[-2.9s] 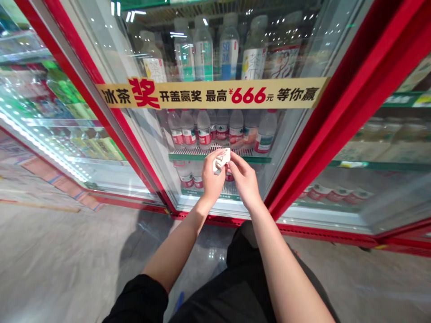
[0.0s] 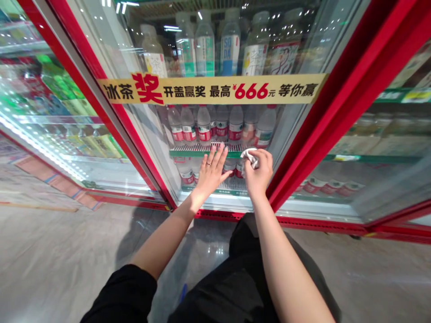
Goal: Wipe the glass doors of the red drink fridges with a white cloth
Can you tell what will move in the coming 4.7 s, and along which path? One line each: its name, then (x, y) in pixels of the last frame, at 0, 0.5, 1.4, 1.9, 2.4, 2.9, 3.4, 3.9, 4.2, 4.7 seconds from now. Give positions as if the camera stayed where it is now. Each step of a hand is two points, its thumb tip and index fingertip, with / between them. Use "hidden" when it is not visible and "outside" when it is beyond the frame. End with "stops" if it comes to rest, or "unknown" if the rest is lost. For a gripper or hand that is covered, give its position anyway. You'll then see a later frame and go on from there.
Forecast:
white cloth: (251, 157) (263, 156) (258, 164) (257, 163) (258, 162) (263, 158) (271, 157) (275, 157) stops
left hand: (229, 172)/(226, 149) (236, 171)/(230, 142) stops
right hand: (248, 160)/(247, 155) (262, 160)/(261, 152) (256, 164)/(256, 160) (255, 166)/(255, 161) (256, 166)/(255, 160) (261, 164)/(260, 156) (267, 162)/(267, 152) (273, 160)/(273, 152) (274, 159)/(275, 150) (274, 161)/(274, 155)

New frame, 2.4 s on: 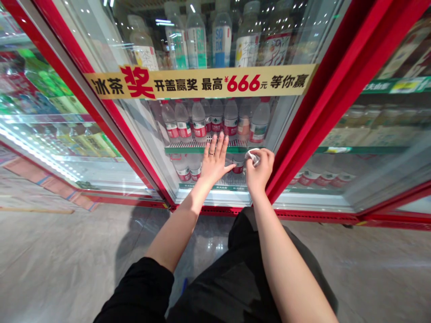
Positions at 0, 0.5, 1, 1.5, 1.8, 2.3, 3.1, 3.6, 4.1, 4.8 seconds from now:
white cloth: (253, 156) (257, 152) (265, 150) (269, 150) (271, 148) (271, 150) (261, 155) (266, 156) (265, 157) (258, 153)
right hand: (251, 160)/(250, 154) (256, 158)/(254, 150) (261, 155)/(261, 145) (267, 154)/(268, 145) (268, 152)/(269, 143) (269, 154)/(268, 148) (260, 157)/(260, 152) (264, 158)/(265, 153) (264, 158)/(265, 153) (256, 156)/(255, 150)

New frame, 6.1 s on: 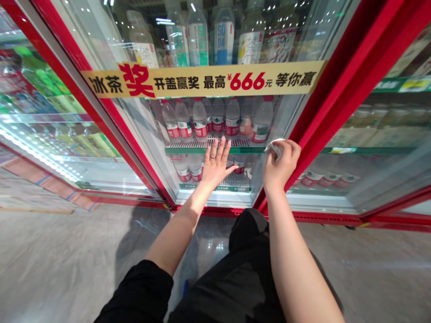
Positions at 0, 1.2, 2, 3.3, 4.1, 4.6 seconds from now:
white cloth: (275, 148) (258, 151) (236, 147) (238, 143) (249, 143) (237, 143)
left hand: (236, 167)/(228, 143) (233, 168)/(229, 143) (217, 166)/(209, 138) (218, 165)/(211, 140) stops
right hand: (271, 154)/(270, 144) (257, 157)/(255, 148) (237, 153)/(231, 148) (240, 150)/(233, 143) (250, 149)/(246, 141) (239, 149)/(232, 141)

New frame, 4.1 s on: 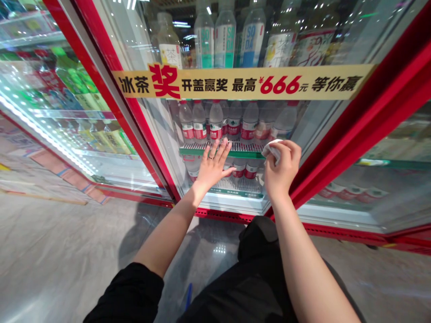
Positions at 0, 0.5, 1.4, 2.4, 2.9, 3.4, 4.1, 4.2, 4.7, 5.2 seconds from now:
white cloth: (271, 149) (258, 148) (257, 154) (267, 147) (261, 150) (257, 153) (261, 150) (266, 149) (260, 151) (256, 152)
right hand: (271, 156)/(268, 147) (260, 155)/(254, 146) (257, 160)/(251, 154) (268, 153)/(261, 145) (263, 157)/(257, 151) (259, 160)/(253, 153) (264, 157)/(257, 151) (267, 157)/(262, 150) (262, 157)/(256, 151) (258, 158)/(252, 152)

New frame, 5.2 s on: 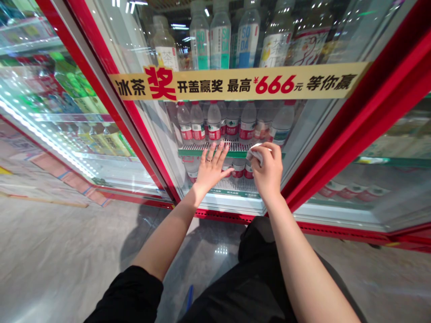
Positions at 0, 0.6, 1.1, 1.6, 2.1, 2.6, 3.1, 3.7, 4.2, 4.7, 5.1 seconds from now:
white cloth: (254, 152) (256, 151) (254, 151) (245, 156) (256, 153) (258, 151) (256, 150) (255, 152) (257, 151) (253, 148) (241, 151)
right hand: (256, 158)/(250, 152) (257, 158)/(251, 152) (255, 158)/(249, 152) (247, 163)/(240, 157) (256, 159)/(252, 152) (258, 157)/(253, 151) (257, 155)/(250, 150) (256, 158)/(250, 152) (258, 157)/(252, 151) (255, 153)/(248, 147) (244, 157)/(236, 152)

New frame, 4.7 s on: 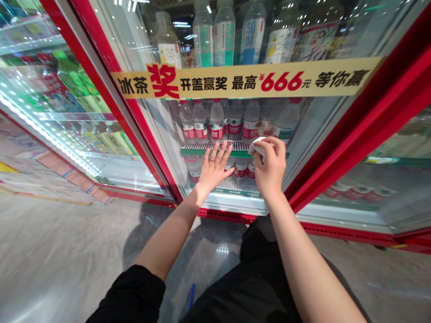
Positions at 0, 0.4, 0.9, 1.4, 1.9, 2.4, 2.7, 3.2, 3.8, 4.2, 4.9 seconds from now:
white cloth: (257, 147) (244, 150) (240, 150) (234, 150) (233, 150) (232, 152) (238, 146) (234, 146) (233, 146) (226, 149) (226, 146)
left hand: (231, 169)/(230, 147) (231, 170)/(230, 147) (219, 167)/(213, 144) (215, 166)/(207, 141) stops
right hand: (259, 152)/(252, 147) (247, 157)/(240, 151) (242, 157)/(235, 151) (237, 156)/(228, 151) (236, 155)/(227, 150) (235, 158)/(226, 153) (239, 151)/(231, 146) (236, 152)/(228, 147) (235, 153)/(227, 147) (229, 158)/(220, 151) (227, 156)/(221, 144)

